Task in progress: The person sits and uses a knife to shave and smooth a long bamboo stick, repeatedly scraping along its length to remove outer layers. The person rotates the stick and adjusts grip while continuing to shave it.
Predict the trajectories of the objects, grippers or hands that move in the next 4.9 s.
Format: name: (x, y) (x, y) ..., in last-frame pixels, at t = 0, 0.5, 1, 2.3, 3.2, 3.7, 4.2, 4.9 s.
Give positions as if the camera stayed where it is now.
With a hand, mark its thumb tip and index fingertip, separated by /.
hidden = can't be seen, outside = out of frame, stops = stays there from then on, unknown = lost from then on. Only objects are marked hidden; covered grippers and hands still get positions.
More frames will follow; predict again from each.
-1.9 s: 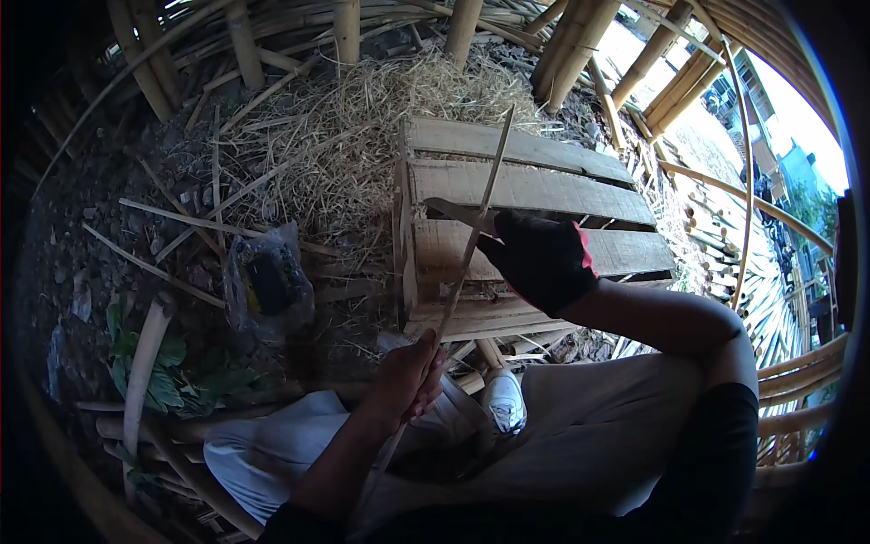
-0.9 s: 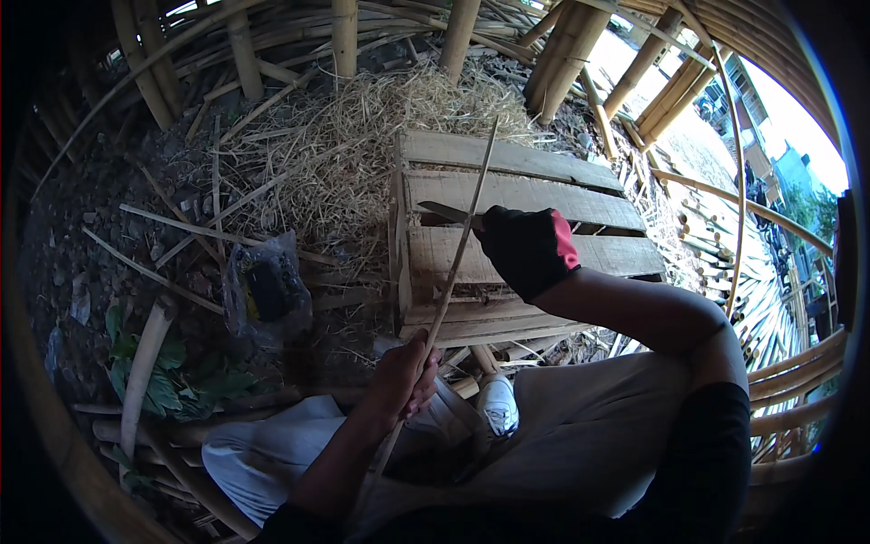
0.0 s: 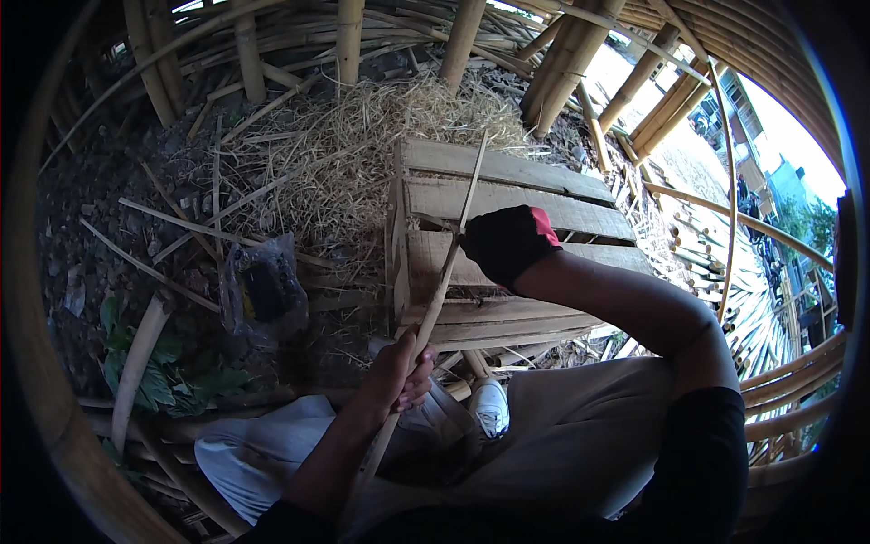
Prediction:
knife: (455, 230) (469, 203) (475, 217) (500, 170) (453, 235) stops
right hand: (479, 247)/(483, 246) (487, 218)/(486, 219) (481, 231)/(483, 241) (510, 190)/(510, 216) (476, 252)/(480, 279) (480, 250)/(491, 281) (471, 255)/(482, 241) (470, 255)/(478, 249)

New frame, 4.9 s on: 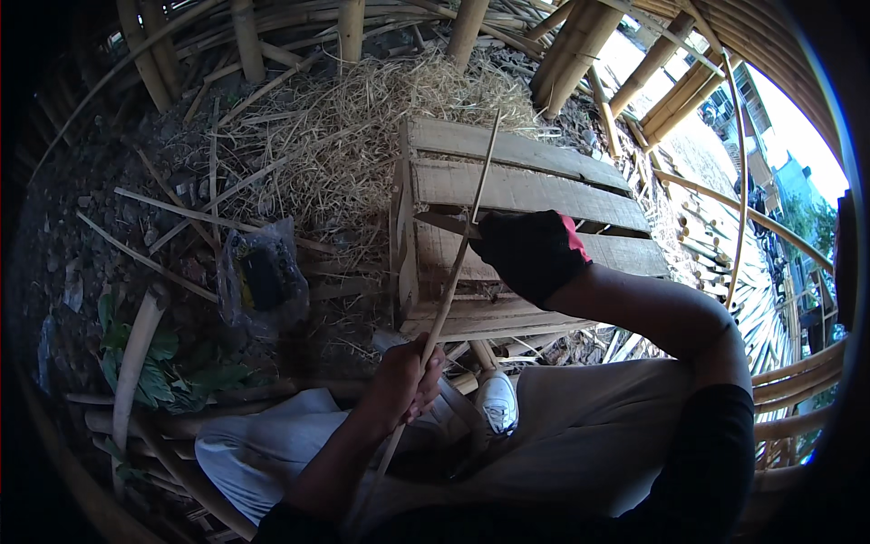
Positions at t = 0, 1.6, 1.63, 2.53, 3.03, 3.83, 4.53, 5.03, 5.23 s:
long thin bamboo stick: (447, 296) (448, 290) (450, 289) (455, 295) (469, 287) (455, 282) (456, 284) (444, 277) (448, 275)
knife: (468, 228) (501, 179) (507, 176) (471, 248) (485, 261) (459, 273) (522, 176) (466, 286) (566, 148)
left hand: (427, 337)/(431, 367) (414, 340)/(425, 375) (415, 340)/(426, 375) (424, 346)/(435, 378) (431, 368)/(436, 393) (422, 382)/(432, 397) (416, 392)/(421, 407) (411, 384)/(412, 411) (410, 383)/(411, 410)
right hand: (484, 246)/(493, 239) (507, 199)/(502, 216) (501, 205)/(500, 223) (481, 244)/(498, 287) (499, 269)/(499, 293) (476, 284)/(475, 305) (546, 194)/(541, 211) (487, 266)/(500, 289) (537, 196)/(541, 227)

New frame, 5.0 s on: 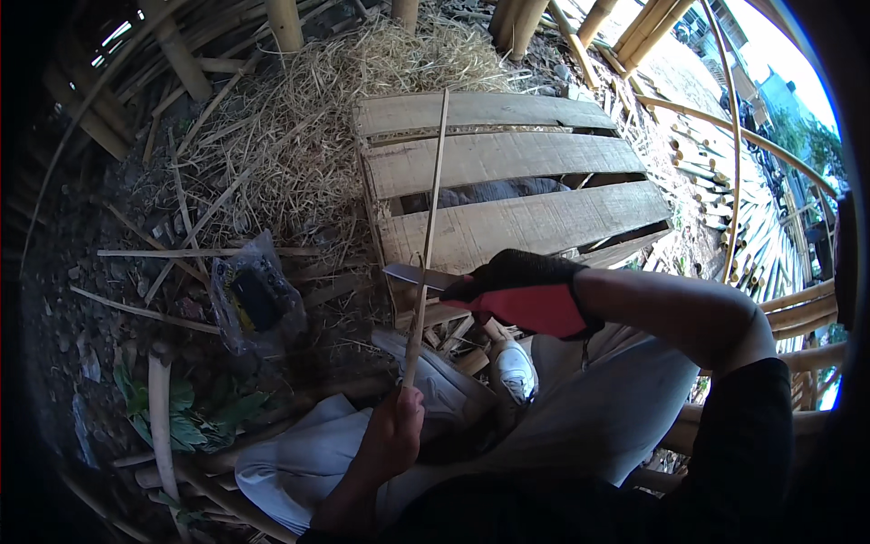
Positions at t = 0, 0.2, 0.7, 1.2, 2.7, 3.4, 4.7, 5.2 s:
knife: (446, 283) (533, 106) (438, 279) (438, 270) (428, 266) (435, 260) (465, 278) (502, 170)
right hand: (464, 259)/(485, 276) (507, 169)/(519, 202) (454, 280)/(462, 293) (469, 275)/(478, 271) (451, 285)/(471, 281) (468, 259)/(463, 254) (487, 295)/(493, 301) (487, 228)/(495, 254)

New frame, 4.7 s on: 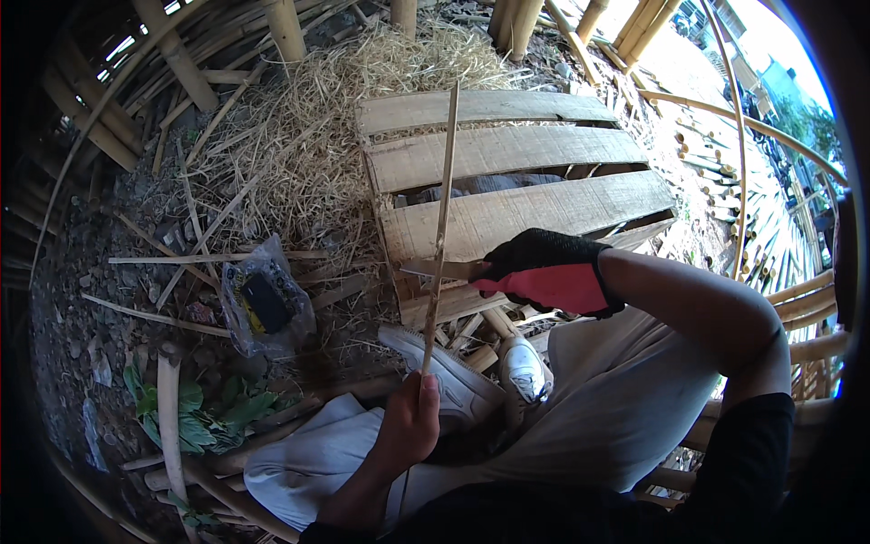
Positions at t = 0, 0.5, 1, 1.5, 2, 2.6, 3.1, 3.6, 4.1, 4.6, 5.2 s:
long thin bamboo stick: (439, 261) (438, 264) (437, 268) (431, 272) (432, 274) (435, 277) (435, 274) (426, 278) (435, 274) (435, 280) (424, 282)
knife: (465, 271) (497, 162) (465, 168) (443, 233) (441, 277) (441, 274) (442, 274) (433, 269) (430, 268) (423, 265) (398, 194)
left hand: (428, 379)/(435, 400) (414, 372)/(431, 402) (408, 370)/(429, 404) (409, 370)/(424, 408) (420, 378)/(423, 404) (412, 364)/(427, 400) (409, 363)/(428, 398) (417, 367)/(425, 396) (412, 362)/(433, 396) (410, 365)/(434, 394) (408, 362)/(432, 378)
right hand: (487, 286)/(495, 294) (485, 221)/(494, 246) (453, 228)/(474, 256) (454, 238)/(473, 269) (455, 271)/(450, 286) (467, 294)/(481, 279) (455, 289)/(477, 275) (451, 279)/(469, 263) (459, 266)/(465, 257) (461, 272)/(462, 266) (407, 206)/(420, 190)

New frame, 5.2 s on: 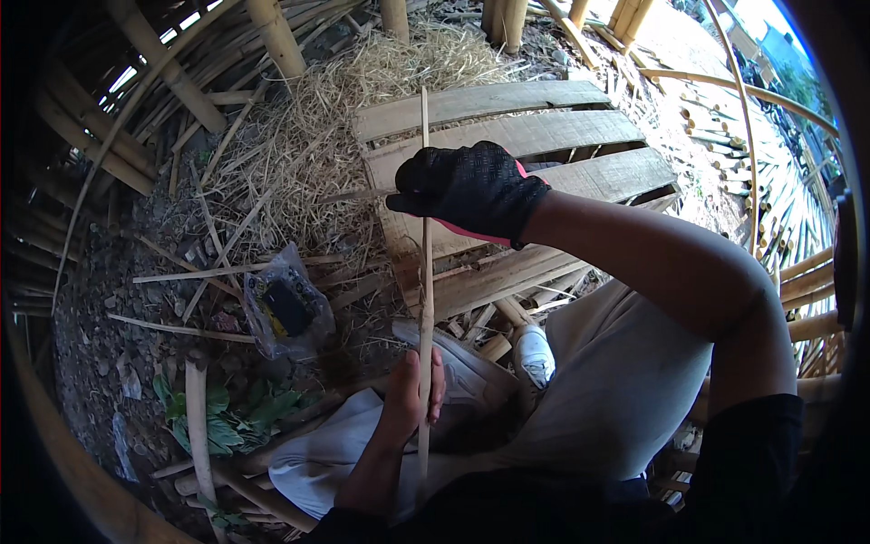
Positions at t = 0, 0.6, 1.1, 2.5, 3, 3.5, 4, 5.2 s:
knife: (391, 194) (430, 207) (434, 262) (431, 275) (437, 264) (440, 271) (423, 270) (419, 264)
left hand: (415, 351)/(440, 365) (398, 351)/(431, 370) (413, 346)/(433, 369) (413, 348)/(435, 373) (420, 361)/(435, 391) stops
right hand: (399, 205)/(413, 189) (431, 215)/(447, 213) (452, 274)/(459, 278) (450, 286)/(469, 301) (450, 279)/(467, 262) (443, 290)/(468, 281) (463, 296)/(462, 292) (446, 269)/(440, 270)

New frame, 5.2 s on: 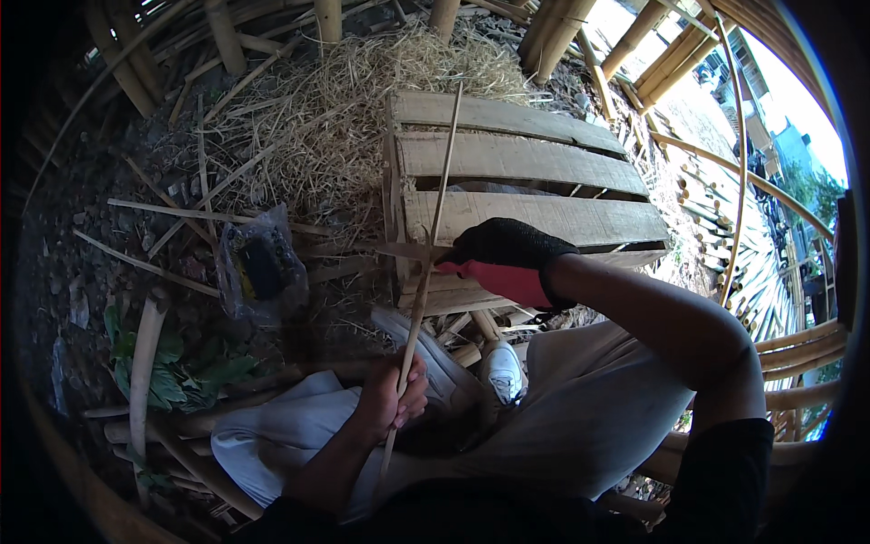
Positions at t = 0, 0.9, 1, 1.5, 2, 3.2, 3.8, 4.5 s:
knife: (430, 253) (437, 269) (428, 268) (418, 265) (410, 263) (450, 257) (451, 253) (452, 270)
right hand: (457, 264)/(447, 264) (445, 287)/(461, 263) (444, 277)/(459, 264) (450, 290)/(460, 289) (451, 285)/(451, 285) (477, 261)/(474, 253) (460, 269)/(459, 274) (464, 279)/(467, 287)

